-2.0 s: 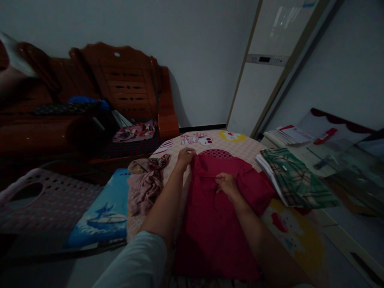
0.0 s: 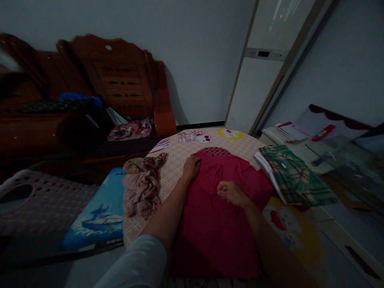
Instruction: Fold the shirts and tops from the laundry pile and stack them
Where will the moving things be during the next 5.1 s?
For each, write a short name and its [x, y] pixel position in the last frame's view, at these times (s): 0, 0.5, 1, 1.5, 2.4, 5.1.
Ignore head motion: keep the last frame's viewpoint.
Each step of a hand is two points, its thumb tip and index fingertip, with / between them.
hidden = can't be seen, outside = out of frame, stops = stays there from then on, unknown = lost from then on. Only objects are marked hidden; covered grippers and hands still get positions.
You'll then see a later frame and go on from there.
left hand: [199, 163]/[202, 160] [200, 163]/[202, 160] [200, 163]/[201, 159] [205, 165]/[201, 158] [223, 179]/[224, 168] [214, 163]/[218, 158]
right hand: [219, 193]/[218, 195] [223, 171]/[220, 174] [223, 168]/[223, 170] [214, 182]/[221, 191] [222, 194]/[220, 197] unknown

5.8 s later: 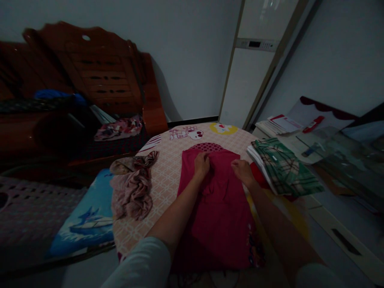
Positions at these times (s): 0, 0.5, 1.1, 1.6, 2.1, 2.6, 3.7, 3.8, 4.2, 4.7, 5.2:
magenta shirt: [214, 200] [213, 202] [210, 200] [211, 201] [210, 203] [210, 204] [213, 188] [212, 187] [212, 181] [211, 180] [209, 179]
left hand: [206, 158]/[209, 152] [199, 167]/[201, 163] [214, 168]/[216, 163] [208, 166]/[209, 160] [198, 210]/[201, 203] [198, 210]/[200, 205] [200, 161]/[204, 160] [200, 160]/[204, 159] [202, 146]/[204, 146] [202, 168]/[202, 158] [179, 168]/[178, 167]
right hand: [232, 165]/[230, 164] [227, 181]/[223, 179] [216, 183]/[213, 185] [220, 196]/[215, 189] [232, 205]/[226, 200] [225, 210]/[228, 205] [224, 164]/[223, 162] [224, 163]/[222, 161] [222, 150]/[222, 149] [219, 168]/[220, 159] [224, 178]/[226, 168]

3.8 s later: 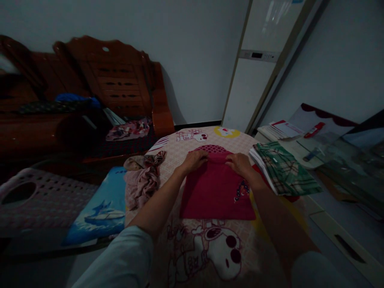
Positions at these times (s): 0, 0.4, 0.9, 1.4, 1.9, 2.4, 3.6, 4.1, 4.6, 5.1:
magenta shirt: [216, 186] [215, 180] [214, 180] [213, 178] [214, 178] [214, 178] [214, 179] [214, 181] [215, 181] [216, 187]
left hand: [205, 159]/[209, 159] [208, 148]/[209, 147] [207, 168]/[207, 158] [185, 167]/[184, 166] [191, 176]/[185, 176] [187, 182]/[185, 175] [196, 153]/[198, 149] [196, 154]/[197, 152] [192, 157]/[195, 154] [192, 187]/[195, 187]
right hand: [227, 163]/[226, 161] [226, 151]/[226, 151] [222, 168]/[223, 161] [227, 178]/[229, 168] [227, 182]/[229, 172] [228, 183]/[230, 174] [232, 159]/[229, 155] [236, 157]/[233, 156] [244, 164]/[241, 163] [247, 192]/[241, 189]

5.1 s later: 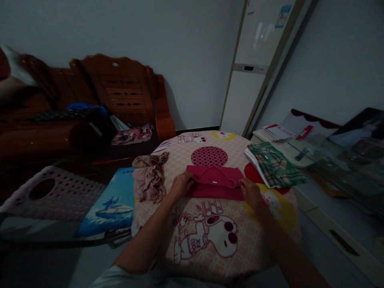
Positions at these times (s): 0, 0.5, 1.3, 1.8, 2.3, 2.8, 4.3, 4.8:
magenta shirt: [215, 182] [216, 183] [214, 184] [213, 183] [214, 183] [257, 173] [276, 166] [276, 166]
pink and red floral top: [149, 177] [149, 177] [149, 177] [149, 177] [149, 177] [149, 177] hidden [206, 210]
left hand: [193, 182]/[196, 182] [196, 181]/[195, 183] [206, 179]/[206, 170] [187, 172]/[186, 170] [190, 179]/[187, 177] [228, 153]/[229, 151] unknown
right hand: [242, 186]/[237, 183] [245, 187]/[240, 185] [224, 182]/[225, 173] [239, 178]/[241, 174] [237, 180]/[239, 180] [280, 176]/[283, 177] [228, 186]/[227, 189] [221, 191]/[222, 195]

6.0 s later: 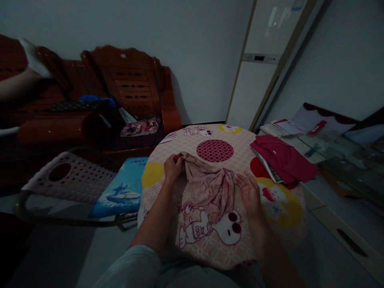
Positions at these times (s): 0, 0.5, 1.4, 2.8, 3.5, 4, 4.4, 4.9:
pink and red floral top: [210, 187] [209, 187] [216, 186] [208, 176] [220, 168] [214, 200] [215, 162] [212, 162]
left hand: [181, 159]/[181, 161] [188, 166]/[188, 159] [207, 160]/[203, 166] [190, 158]/[187, 152] [189, 168]/[191, 155] [196, 182]/[198, 173] [187, 148]/[184, 134] [187, 168]/[182, 163]
right hand: [245, 178]/[244, 172] [230, 182]/[229, 180] [240, 181]/[240, 179] [228, 173]/[231, 166] [247, 163]/[246, 164] [247, 166]/[246, 162] [247, 143]/[249, 138] [239, 179]/[241, 181]

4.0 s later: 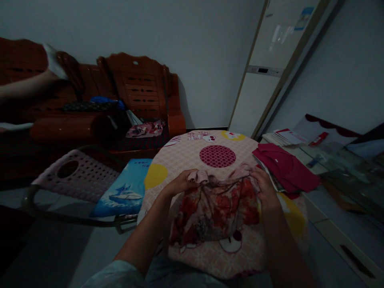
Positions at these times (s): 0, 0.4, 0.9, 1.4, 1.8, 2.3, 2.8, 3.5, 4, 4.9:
pink and red floral top: [217, 205] [219, 167] [215, 167] [213, 167] [218, 170] [216, 170] [215, 169] [214, 177] [216, 178] [211, 182]
left hand: [199, 186]/[201, 177] [191, 152]/[189, 138] [189, 172]/[185, 167] [182, 168]/[179, 170] [175, 177]/[174, 179] [177, 178]/[175, 184] [175, 173]/[172, 169] [164, 190]/[165, 190] [212, 172]/[210, 163] [212, 171]/[210, 163]
right hand: [249, 173]/[248, 169] [250, 150]/[252, 145] [240, 186]/[243, 188] unknown

